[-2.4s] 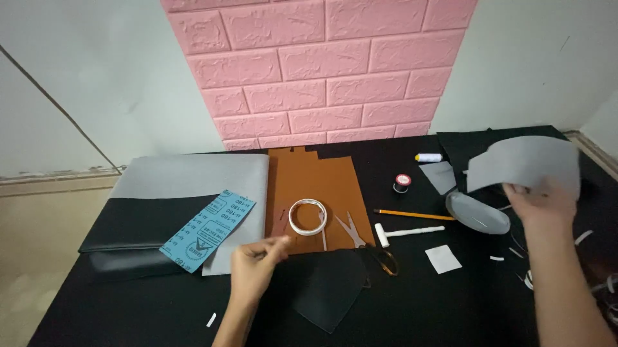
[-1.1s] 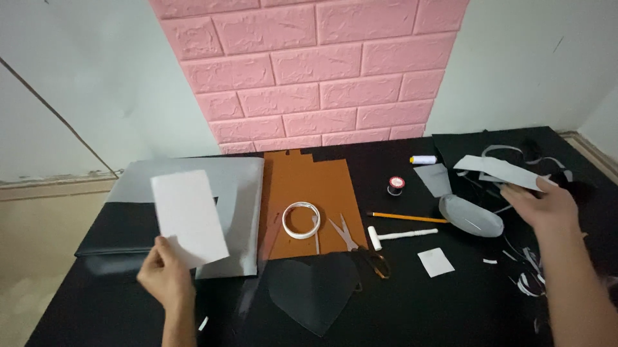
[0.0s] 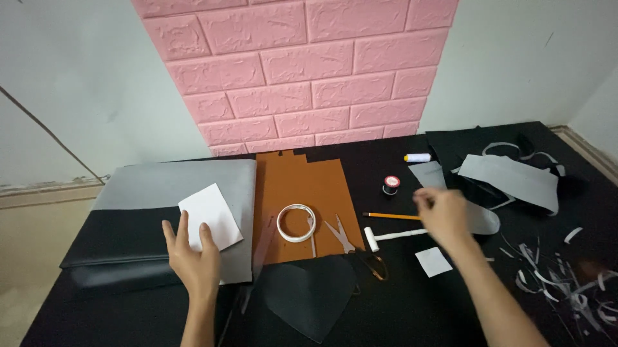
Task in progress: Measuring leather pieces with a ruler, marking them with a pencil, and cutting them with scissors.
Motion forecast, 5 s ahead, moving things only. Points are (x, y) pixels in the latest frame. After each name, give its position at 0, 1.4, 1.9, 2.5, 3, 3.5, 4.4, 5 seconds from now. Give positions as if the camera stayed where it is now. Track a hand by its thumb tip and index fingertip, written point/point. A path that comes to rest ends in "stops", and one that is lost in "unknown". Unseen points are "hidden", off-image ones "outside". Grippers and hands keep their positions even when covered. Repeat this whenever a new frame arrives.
L-shaped black leather piece with gray backing: (452, 150) (418, 172) (296, 228) (277, 233) (279, 234) (269, 232) (289, 239) (291, 243)
scissors with amber handles: (351, 250) (351, 250) (351, 250) (352, 253) (368, 258) (341, 285) (341, 293) (338, 290)
left hand: (203, 226)/(184, 212) (258, 224)/(277, 208) (287, 238)/(290, 236) (256, 232)/(267, 212) (253, 228)/(280, 213) (250, 231)/(260, 214) (292, 246)/(274, 217) (290, 248)/(256, 206)
right hand: (415, 203)/(413, 194) (432, 179)/(410, 174) (324, 307)/(310, 297) (364, 285)/(358, 255) (371, 286)/(376, 257) (339, 309)/(325, 286) (332, 310)/(318, 281) (330, 307)/(319, 276)

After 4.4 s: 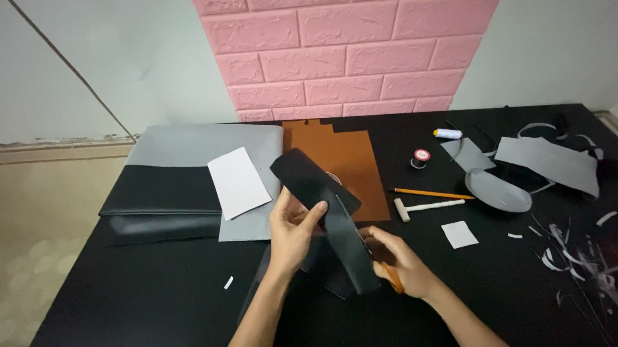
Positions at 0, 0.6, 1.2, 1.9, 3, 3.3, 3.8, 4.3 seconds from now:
L-shaped black leather piece with gray backing: (321, 198) (322, 201) (281, 203) (295, 313) (279, 335) (263, 314) (260, 304) (260, 304)
scissors with amber handles: (369, 251) (366, 248) (372, 258) (405, 264) (419, 259) stops
translucent purple ruler: (257, 284) (257, 284) (257, 284) (279, 251) (258, 247) (248, 257) (297, 316) (310, 317)
left hand: (324, 203)/(307, 175) (322, 205)/(289, 163) (259, 188)/(254, 182) (280, 250)/(286, 246) (241, 256)/(253, 255) (223, 269)/(244, 244) (297, 331)/(302, 299) outside/(308, 279)
right hand: (361, 264)/(345, 239) (358, 262)/(346, 236) (375, 286)/(372, 258) (405, 283)/(401, 254) (330, 336)/(319, 291) (299, 331)/(304, 284) (316, 305)/(317, 267) (320, 299)/(320, 263)

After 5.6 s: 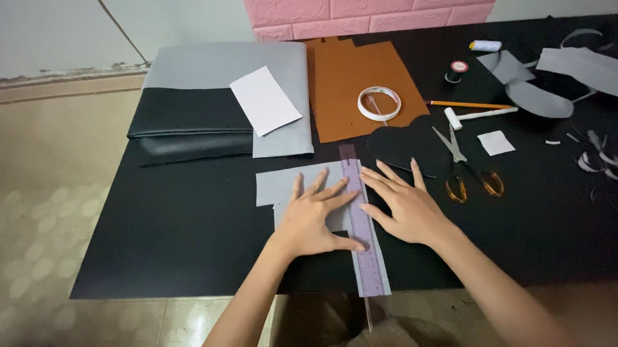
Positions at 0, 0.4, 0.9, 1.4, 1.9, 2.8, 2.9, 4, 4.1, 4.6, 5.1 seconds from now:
right hand: (366, 206)/(360, 180) (364, 209)/(360, 176) (362, 211)/(359, 181) (372, 198)/(364, 169) (373, 199)/(366, 175) (372, 198)/(365, 175) (372, 198)/(364, 175) (364, 206)/(363, 174) (364, 206)/(363, 174) (365, 206)/(364, 175) (377, 188)/(365, 176)

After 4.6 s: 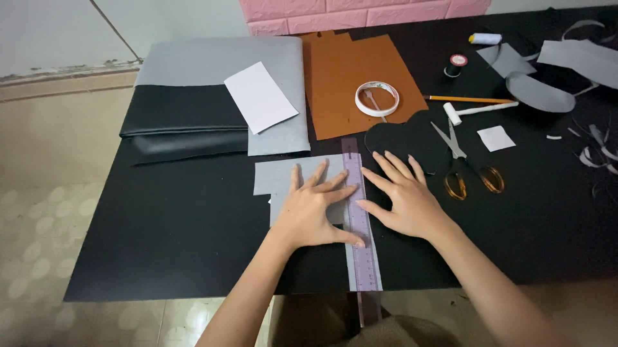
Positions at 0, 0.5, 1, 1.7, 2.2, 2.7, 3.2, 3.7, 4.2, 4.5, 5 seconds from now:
orange pencil: (468, 99) (468, 99) (468, 99) (468, 103) (477, 115) (404, 169) (397, 177) (420, 247) (437, 312) (483, 307) (414, 175)
right hand: (363, 204)/(362, 172) (375, 185)/(363, 174) (380, 178)/(374, 161) (474, 108)/(472, 99) (453, 111)/(462, 109) (378, 156)/(381, 156) (378, 164)/(375, 168) (391, 227)/(391, 240) (395, 285)/(406, 302) (425, 276)/(425, 286) (384, 163)/(383, 162)

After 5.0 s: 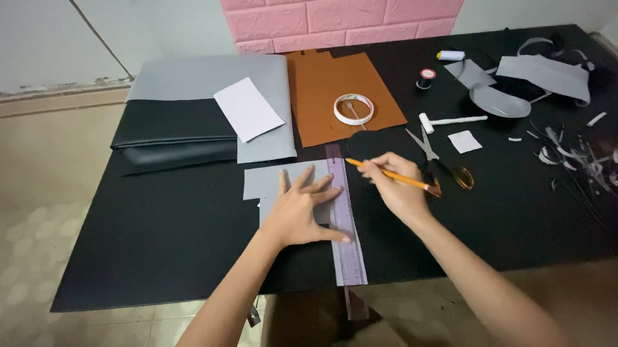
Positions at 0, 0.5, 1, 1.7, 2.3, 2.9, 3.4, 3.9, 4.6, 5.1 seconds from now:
translucent purple ruler: (344, 223) (344, 223) (344, 223) (344, 223) (344, 223) (337, 220) (334, 218) (326, 219) (348, 227) (353, 226)
orange pencil: (390, 174) (380, 173) (378, 173) (370, 177) (409, 287) (389, 204) (364, 186) (406, 274) (379, 213) (383, 212)
left hand: (350, 243)/(340, 190) (349, 244)/(340, 189) (352, 245)/(340, 189) (351, 245)/(341, 191) (348, 243)/(341, 188) (345, 242)/(335, 187) (314, 203)/(331, 181) (322, 205)/(334, 180) (361, 241)/(351, 193) (357, 244)/(345, 186)
right hand: (364, 167)/(363, 166) (360, 161)/(357, 163) (359, 162)/(355, 165) (353, 165)/(351, 169) (377, 271)/(381, 283) (367, 195)/(359, 182) (346, 192)/(338, 172) (385, 300)/(364, 268) (358, 220)/(349, 193) (361, 227)/(352, 195)

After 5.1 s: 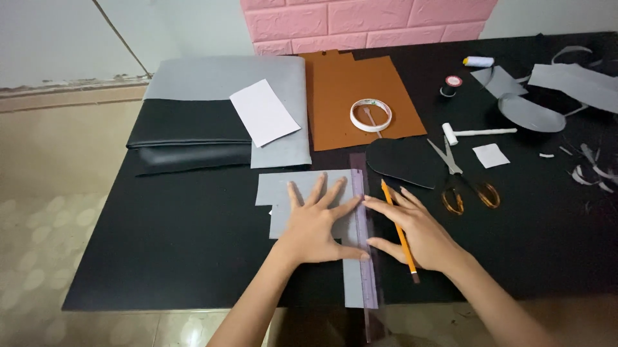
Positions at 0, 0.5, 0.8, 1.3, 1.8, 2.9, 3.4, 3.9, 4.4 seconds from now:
L-shaped black leather piece with gray backing: (312, 204) (312, 204) (312, 204) (312, 204) (312, 204) (312, 204) (311, 204) (271, 241) (276, 254)
translucent purple ruler: (366, 241) (370, 240) (371, 240) (365, 240) (355, 237) (355, 234) (357, 233) (360, 228) (355, 232)
orange pencil: (400, 229) (402, 229) (403, 228) (396, 231) (383, 225) (385, 224) (385, 224) (389, 219) (383, 219)
left hand: (370, 261)/(360, 198) (372, 262)/(364, 197) (373, 261)/(366, 197) (358, 239)/(348, 187) (335, 218)/(329, 184) (335, 215)/(328, 182) (332, 213)/(326, 181) (301, 242)/(258, 240) (358, 238)/(347, 187)
right hand: (375, 241)/(366, 207) (378, 244)/(373, 207) (379, 242)/(375, 207) (370, 246)/(365, 210) (356, 238)/(349, 206) (358, 239)/(351, 206) (359, 237)/(352, 206) (360, 230)/(356, 199) (361, 224)/(356, 189)

